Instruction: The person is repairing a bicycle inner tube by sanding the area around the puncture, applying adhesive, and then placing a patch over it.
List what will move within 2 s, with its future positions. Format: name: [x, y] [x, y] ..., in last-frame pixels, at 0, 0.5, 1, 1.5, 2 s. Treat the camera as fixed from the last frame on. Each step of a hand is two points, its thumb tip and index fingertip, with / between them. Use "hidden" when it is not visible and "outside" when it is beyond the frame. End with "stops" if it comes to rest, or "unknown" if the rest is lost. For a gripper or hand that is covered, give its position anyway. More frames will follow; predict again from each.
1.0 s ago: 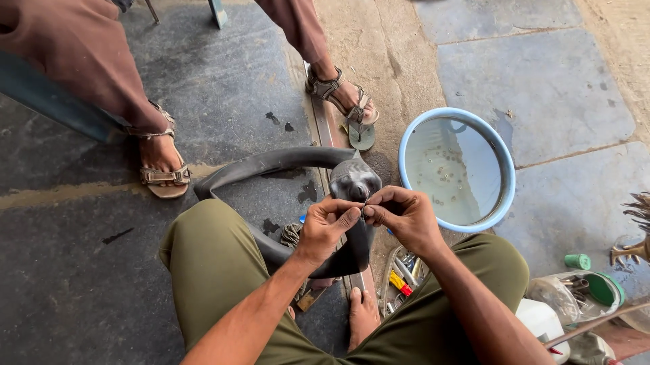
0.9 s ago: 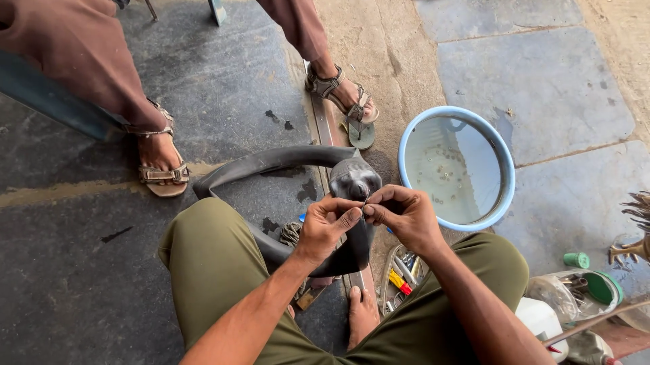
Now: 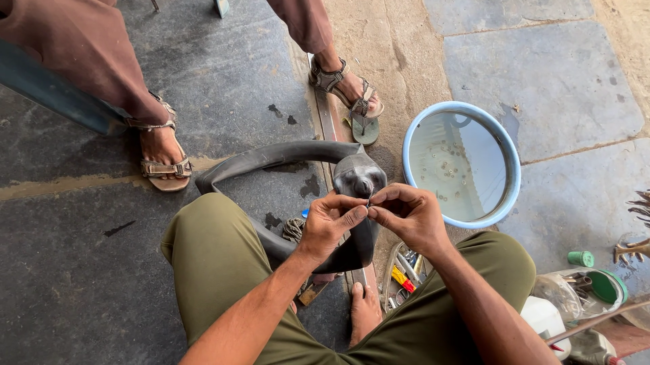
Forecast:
black rubber inner tube: [309, 151] [309, 151] [309, 151] [327, 152] [320, 144]
small foil-backed tire patch: [369, 206] [369, 210] [421, 192] [452, 173] [457, 185]
blue patch piece: hidden hidden [353, 190] [365, 219] [358, 244]
left hand: [361, 213]/[364, 208] [363, 208]/[366, 207] [345, 189]/[348, 193] [389, 239]/[388, 235] [367, 215]/[379, 221]
right hand: [373, 213]/[373, 206] [376, 215]/[370, 206] [429, 196]/[434, 192] [462, 182]/[480, 164] [458, 202]/[470, 188]

